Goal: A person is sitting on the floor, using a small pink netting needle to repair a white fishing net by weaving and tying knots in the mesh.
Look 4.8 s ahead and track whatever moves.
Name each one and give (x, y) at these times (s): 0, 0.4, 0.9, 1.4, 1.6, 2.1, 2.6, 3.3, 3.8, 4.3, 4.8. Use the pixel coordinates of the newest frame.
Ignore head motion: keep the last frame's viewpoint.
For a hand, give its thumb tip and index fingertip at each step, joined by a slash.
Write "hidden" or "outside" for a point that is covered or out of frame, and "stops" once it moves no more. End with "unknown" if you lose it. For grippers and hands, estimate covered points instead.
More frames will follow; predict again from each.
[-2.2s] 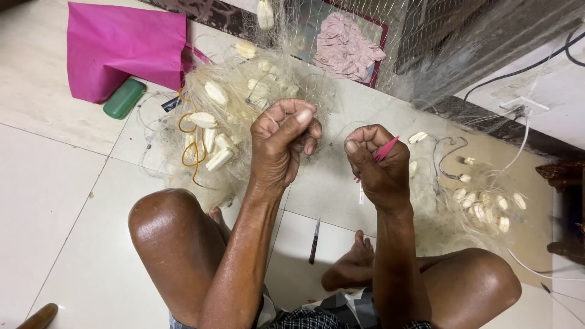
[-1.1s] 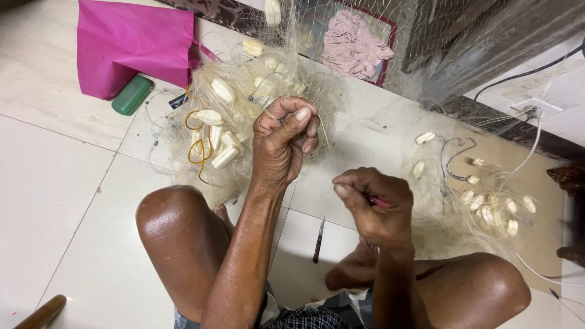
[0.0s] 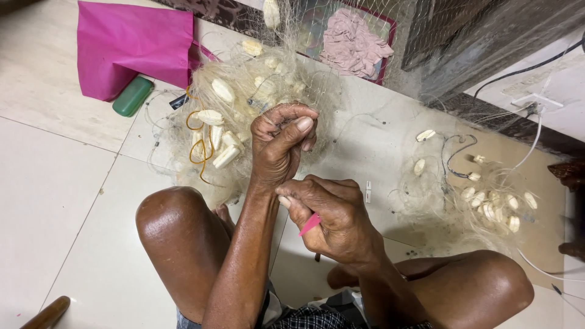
pink netting needle: (312, 223) (300, 226) (403, 176) (396, 116) (350, 140) (353, 140) (341, 124) (334, 110) (383, 69) (465, 153) (392, 244)
white fishing net with floats: (289, 80) (292, 81) (289, 82) (288, 77) (291, 76) (291, 77) (293, 77) (280, 81) (275, 80) (278, 77) (286, 77)
left hand: (309, 122)/(312, 112) (319, 131)/(313, 118) (310, 122)/(307, 116) (301, 113)/(299, 110) (304, 114)/(302, 112) (316, 118)/(316, 117) (325, 122)/(325, 120) (325, 122)/(323, 119) (324, 123)/(324, 115) (319, 119)/(319, 110) (313, 118)/(313, 111)
right hand: (287, 193)/(277, 195) (280, 194)/(270, 196) (350, 160)/(339, 161) (394, 116)/(382, 116) (334, 126)/(341, 131) (344, 121)/(346, 126) (350, 125)/(348, 126) (324, 105)/(329, 92) (429, 35)/(438, 43) (556, 158)/(553, 139) (435, 231)/(429, 218)

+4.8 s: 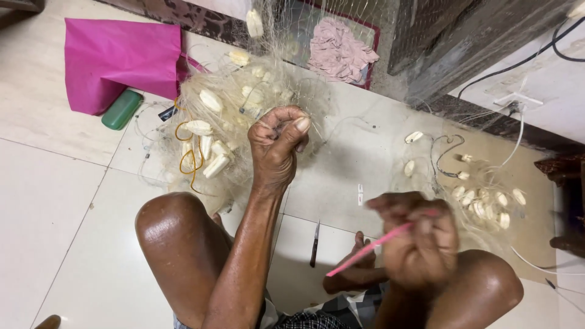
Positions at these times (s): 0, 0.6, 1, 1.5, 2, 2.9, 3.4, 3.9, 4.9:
pink netting needle: (382, 240) (424, 277) (449, 300) (444, 279) (352, 326) hidden hidden hidden hidden
left hand: (303, 125)/(303, 118) (302, 129)/(301, 121) (308, 129)/(306, 123) (306, 130)/(305, 124) (312, 133)/(311, 127) (311, 139)/(316, 126) (318, 140)/(320, 126) (312, 140)/(319, 128) (309, 143)/(314, 136)
right hand: (421, 226)/(415, 214) (381, 288)/(374, 293) (517, 312)/(483, 307) (417, 272)/(402, 259) (322, 325)/outside (333, 274)/(326, 291) (304, 288)/(310, 300) (302, 281)/(306, 291) (299, 277)/(306, 288)

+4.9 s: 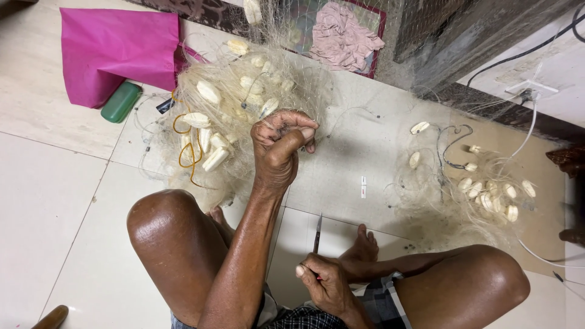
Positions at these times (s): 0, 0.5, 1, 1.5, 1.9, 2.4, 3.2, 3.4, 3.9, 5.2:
pink netting needle: hidden (316, 277) (350, 258) (349, 205) (349, 135) (350, 134) (325, 120) (317, 116) (328, 118) (316, 93)
white fishing net with floats: (276, 78) (275, 78) (268, 76) (264, 78) (263, 79) (262, 80) (258, 76) (256, 76) (263, 74) (258, 80)
left hand: (306, 134)/(311, 127) (308, 129)/(314, 121) (299, 121)/(299, 117) (307, 123)/(305, 119) (310, 128)/(308, 126) (318, 130)/(314, 130) (319, 128)/(314, 128) (316, 125)/(313, 123) (317, 120)/(313, 120) (324, 113)/(317, 121)
right hand: (297, 271)/(304, 282) (297, 270)/(301, 281) (373, 225)/(355, 214) (408, 157)/(364, 164) (331, 115)/(333, 114) (335, 113)/(337, 112) (335, 104)/(337, 97) (331, 107)/(337, 94) (342, 114)/(352, 108) (311, 96)/(311, 84)

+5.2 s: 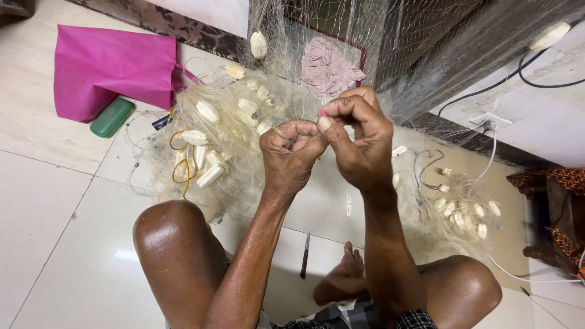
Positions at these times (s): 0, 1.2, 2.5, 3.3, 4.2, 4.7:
pink netting needle: (324, 114) (473, 92) (479, 240) (480, 222) (487, 220) (493, 203)
left hand: (328, 131)/(322, 139) (311, 141)/(312, 137) (300, 146)/(297, 141) (295, 129)/(306, 130) (294, 129)/(304, 125) (287, 129)/(298, 123)
right hand: (321, 116)/(320, 107) (493, 61)/(550, 16) (530, 282)/(539, 265) (557, 234)/(546, 219) (570, 221)/(558, 239) (562, 202)/(561, 201)

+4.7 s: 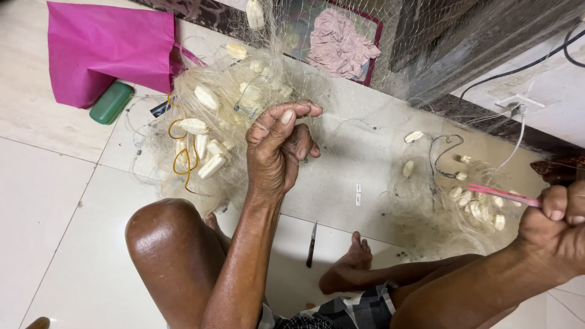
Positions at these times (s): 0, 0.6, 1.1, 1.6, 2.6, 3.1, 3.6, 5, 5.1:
pink netting needle: (521, 199) (476, 186) (389, 146) (395, 159) (391, 153) (391, 160) (389, 165) (379, 151) (379, 151)
left hand: (287, 117)/(300, 109) (299, 127)/(308, 112) (292, 120)/(305, 111) (306, 125)/(314, 111) (327, 147)/(323, 108) (322, 140)/(318, 105) (324, 138)/(316, 107) stops
right hand: outside (465, 151)/(462, 145) (374, 138)/(353, 119) (353, 140)/(364, 134) (350, 137)/(358, 141) (354, 140)/(363, 138) (353, 139)/(356, 142) (349, 140)/(348, 132) (350, 137)/(345, 131)

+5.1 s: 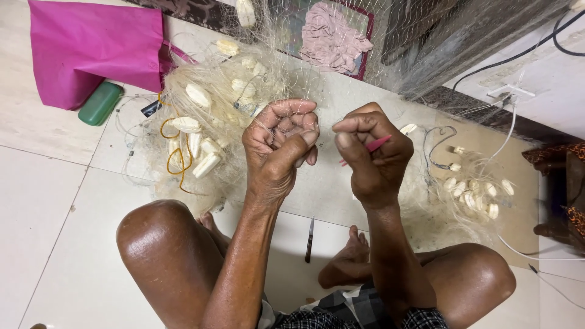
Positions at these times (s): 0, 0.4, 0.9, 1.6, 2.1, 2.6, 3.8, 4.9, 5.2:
pink netting needle: (371, 147) (361, 147) (359, 150) (356, 156) (372, 161) (364, 171) (372, 170) (383, 159) (378, 163)
left hand: (314, 132)/(308, 104) (316, 131)/(306, 106) (316, 132)/(306, 108) (320, 133)/(312, 105) (319, 137)/(319, 114) (313, 144)/(318, 127) (321, 143)/(320, 129) (324, 141)/(325, 126) (326, 140)/(324, 127)
right hand: (342, 134)/(337, 129) (322, 143)/(327, 130) (328, 136)/(331, 131) (354, 129)/(354, 126) (340, 149)/(337, 141) (337, 145)/(329, 145) (343, 147)/(335, 148) (358, 145)/(349, 142) (357, 147)/(347, 143)

